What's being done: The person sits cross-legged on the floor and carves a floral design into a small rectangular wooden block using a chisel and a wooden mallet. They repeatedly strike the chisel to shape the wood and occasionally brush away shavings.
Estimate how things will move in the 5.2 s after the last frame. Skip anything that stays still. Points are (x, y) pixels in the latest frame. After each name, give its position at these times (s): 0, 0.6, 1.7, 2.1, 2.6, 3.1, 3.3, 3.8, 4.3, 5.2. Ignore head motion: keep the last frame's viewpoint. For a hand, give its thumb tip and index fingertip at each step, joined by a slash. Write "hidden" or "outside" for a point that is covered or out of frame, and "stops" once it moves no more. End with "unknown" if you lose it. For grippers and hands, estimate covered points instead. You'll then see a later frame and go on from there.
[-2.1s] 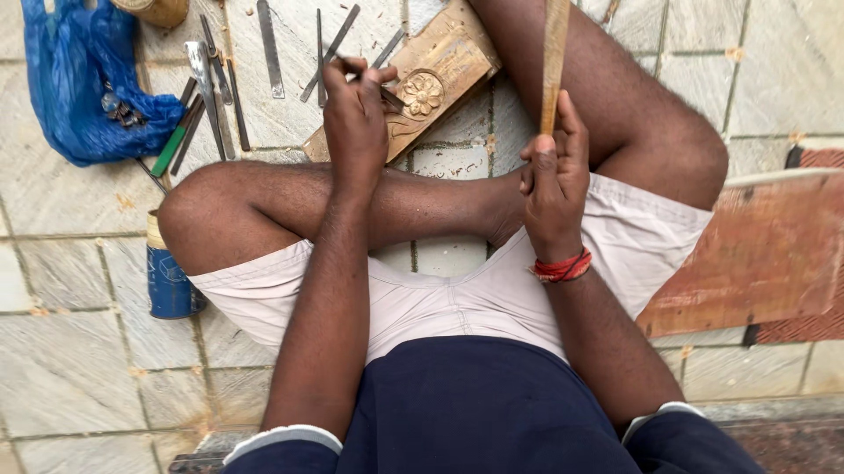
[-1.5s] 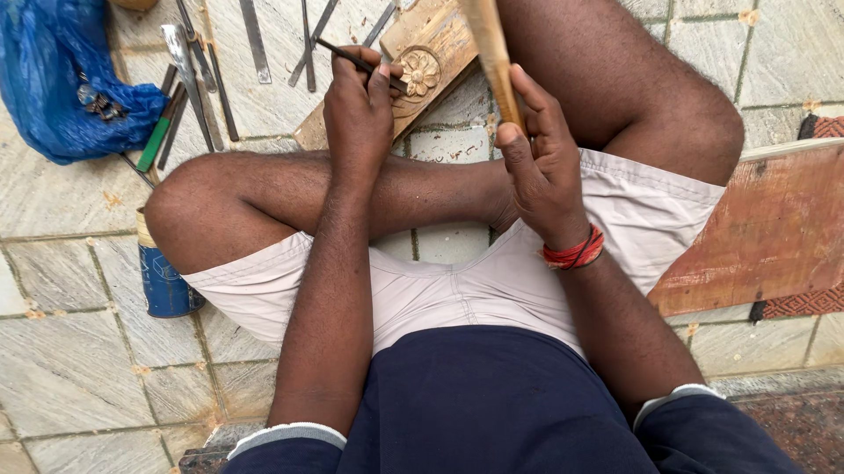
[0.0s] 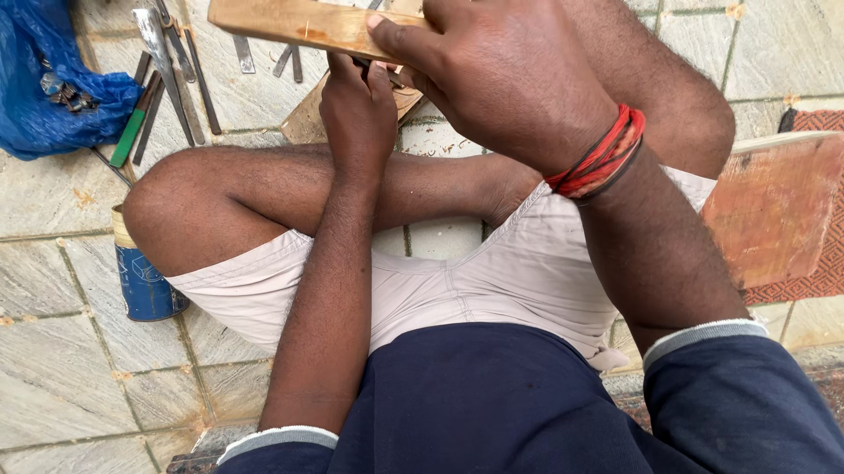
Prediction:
thin dark metal chisel: (373, 68) (351, 57) (373, 49) (374, 51) (356, 37) (366, 44) (368, 48) (324, 63) (509, 70) (468, 66)
flat wooden mallet stick: (336, 28) (322, 17) (340, 15) (356, 19) (392, 15) (395, 11) (378, 16) (506, 26) outside outside
left hand: (376, 65)/(357, 54) (374, 56)/(365, 51) (394, 58)/(370, 43) (393, 55)/(373, 50) (380, 44)/(376, 32) (389, 53)/(380, 45) (391, 53)/(380, 45) (349, 54)/(347, 45) (533, 68)/(534, 46) (497, 48)/(497, 51)
right hand: (401, 66)/(384, 24) (424, 72)/(406, 24) (409, 63)/(388, 14) (412, 52)/(401, 9) (446, 53)/(424, 1) (423, 40)/outside (433, 45)/(422, 12) (513, 67)/(519, 7) (630, 54)/(634, 9) (625, 40)/outside

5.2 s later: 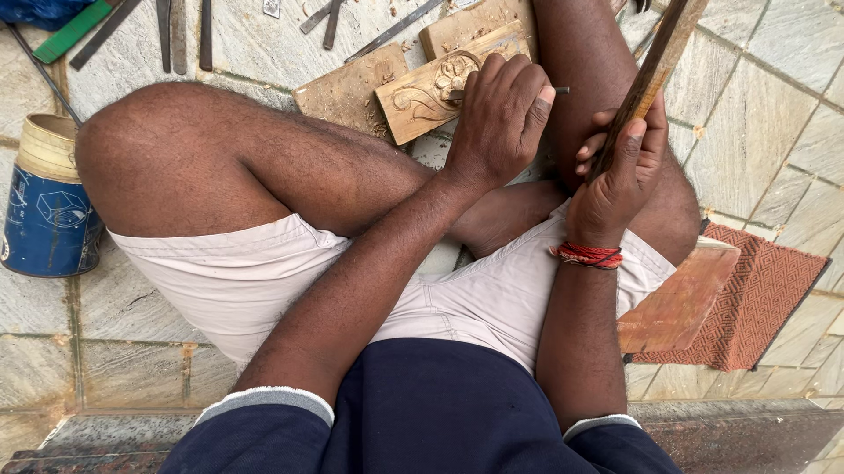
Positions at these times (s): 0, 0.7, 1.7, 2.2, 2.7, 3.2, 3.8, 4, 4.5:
thin dark metal chisel: (510, 93) (506, 90) (508, 118) (509, 112) (505, 116) (508, 122) (509, 102) (506, 97) (503, 92)
flat wooden mallet stick: (653, 76) (577, 66) (646, 81) (644, 83) (633, 99) (619, 87) (636, 81) (645, 83) (583, 71)
left hand: (548, 89)/(539, 91) (545, 79)/(538, 90) (553, 136)/(535, 134) (554, 121)/(532, 123) (543, 121)/(528, 127) (544, 127)/(527, 132) (547, 96)/(536, 110) (548, 86)/(533, 103) (543, 78)/(534, 91)
right hand: (640, 125)/(652, 89) (574, 168)/(607, 130) (572, 187)/(608, 148) (581, 189)/(614, 149) (539, 200)/(577, 166) (538, 202)/(570, 165) (565, 197)/(603, 156) (572, 198)/(610, 162) (552, 184)/(583, 152)

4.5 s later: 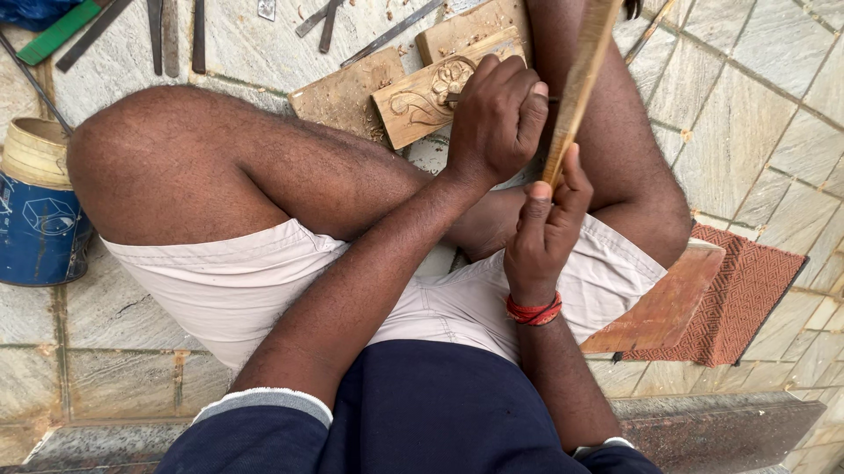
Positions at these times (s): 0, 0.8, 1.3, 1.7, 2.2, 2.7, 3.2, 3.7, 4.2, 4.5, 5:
thin dark metal chisel: (501, 97) (427, 34) (408, 48) (408, 46) (411, 48) (401, 60) (404, 56) (403, 62) (403, 51) (407, 48) (416, 48)
flat wooden mallet stick: (582, 79) (617, 123) (588, 132) (607, 107) (592, 88) (500, 42) (499, 19) (490, 18) (534, 36) (555, 40) (527, 34)
left hand: (541, 85)/(533, 96) (435, 37)/(434, 21) (423, 52)/(416, 39) (426, 52)/(417, 39) (427, 52)/(418, 38) (412, 58)/(393, 26) (412, 63)/(392, 22) (405, 56)/(385, 24) (419, 53)/(406, 43) (423, 52)/(410, 41) (428, 61)/(412, 24)
right hand: (549, 191)/(580, 159) (579, 195)/(603, 160) (568, 203)/(592, 152) (588, 167)/(638, 104) (575, 133)/(615, 81) (521, 107)/(540, 65) (526, 109)/(542, 66) (532, 113)/(550, 72) (560, 120)/(590, 76) (571, 124)/(604, 77) (542, 107)/(561, 68)

